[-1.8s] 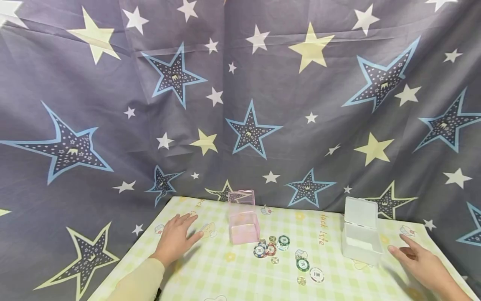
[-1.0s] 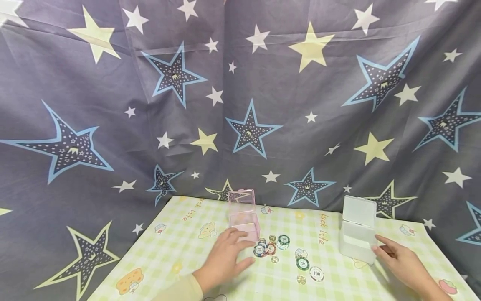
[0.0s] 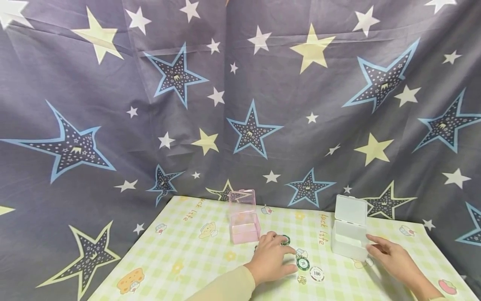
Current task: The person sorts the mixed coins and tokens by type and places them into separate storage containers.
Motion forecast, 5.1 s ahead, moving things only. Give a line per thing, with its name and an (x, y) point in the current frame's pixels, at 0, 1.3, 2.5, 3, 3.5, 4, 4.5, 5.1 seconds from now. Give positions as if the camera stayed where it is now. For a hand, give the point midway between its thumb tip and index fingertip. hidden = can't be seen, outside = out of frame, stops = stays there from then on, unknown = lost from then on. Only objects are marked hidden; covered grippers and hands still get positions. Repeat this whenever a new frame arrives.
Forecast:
green poker chip: (303, 263) (305, 264) (306, 266) (305, 268) (305, 267) (305, 267) (306, 266) (309, 255)
left hand: (291, 260) (300, 262) (301, 260) (301, 264) (298, 265) (297, 266) (299, 264) (302, 253)

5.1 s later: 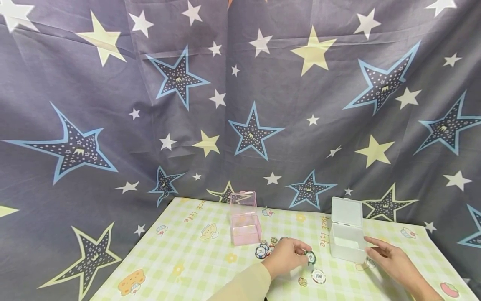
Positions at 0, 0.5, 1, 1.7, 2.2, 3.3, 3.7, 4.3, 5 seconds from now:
green poker chip: (310, 258) (322, 245) (333, 243) (333, 243) (335, 242) hidden hidden hidden hidden
left hand: (303, 255) (315, 243) (326, 241) (326, 241) (327, 239) (329, 238) (328, 240) (312, 247) (312, 268)

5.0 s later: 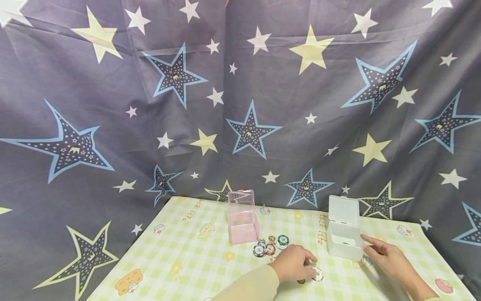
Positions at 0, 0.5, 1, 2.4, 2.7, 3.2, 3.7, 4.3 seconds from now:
left hand: (310, 266) (311, 270) (312, 273) (311, 273) (310, 272) (310, 274) (311, 276) (310, 272)

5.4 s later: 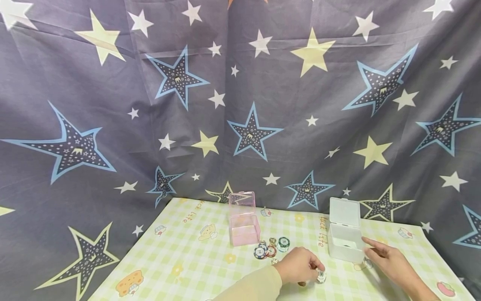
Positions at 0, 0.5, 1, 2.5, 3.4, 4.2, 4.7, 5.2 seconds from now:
white 100 poker chip: (321, 275) (325, 250) (328, 240) (334, 240) hidden hidden hidden hidden
left hand: (313, 271) (316, 248) (318, 237) (328, 240) (320, 241) (283, 251) (277, 246) (278, 243)

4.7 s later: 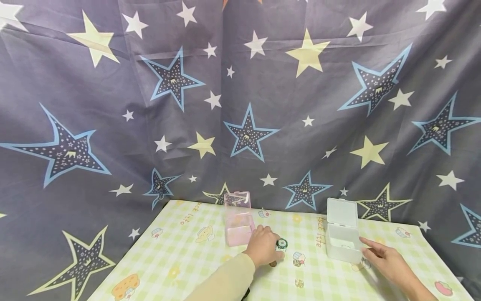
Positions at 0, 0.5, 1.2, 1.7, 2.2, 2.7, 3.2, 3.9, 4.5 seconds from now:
green poker chip: (282, 243) (284, 243) (286, 244) (288, 245) (288, 246) (288, 247) (288, 246) (289, 246) (296, 245)
left hand: (275, 247) (276, 244) (277, 243) (281, 241) (281, 244) (283, 243) (283, 243) (283, 243) (288, 243)

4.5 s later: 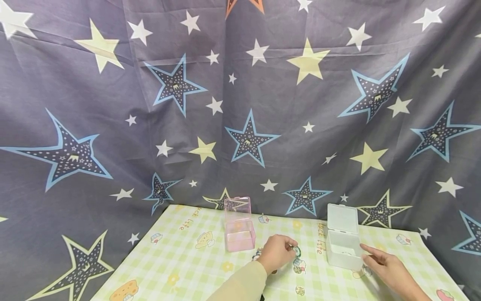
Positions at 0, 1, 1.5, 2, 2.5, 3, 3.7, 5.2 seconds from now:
green poker chip: (297, 251) (314, 251) (322, 249) (328, 250) (330, 248) (332, 246) (349, 250) (349, 250)
left hand: (288, 249) (305, 248) (313, 247) (319, 247) (322, 245) (325, 245) (305, 246) (273, 253)

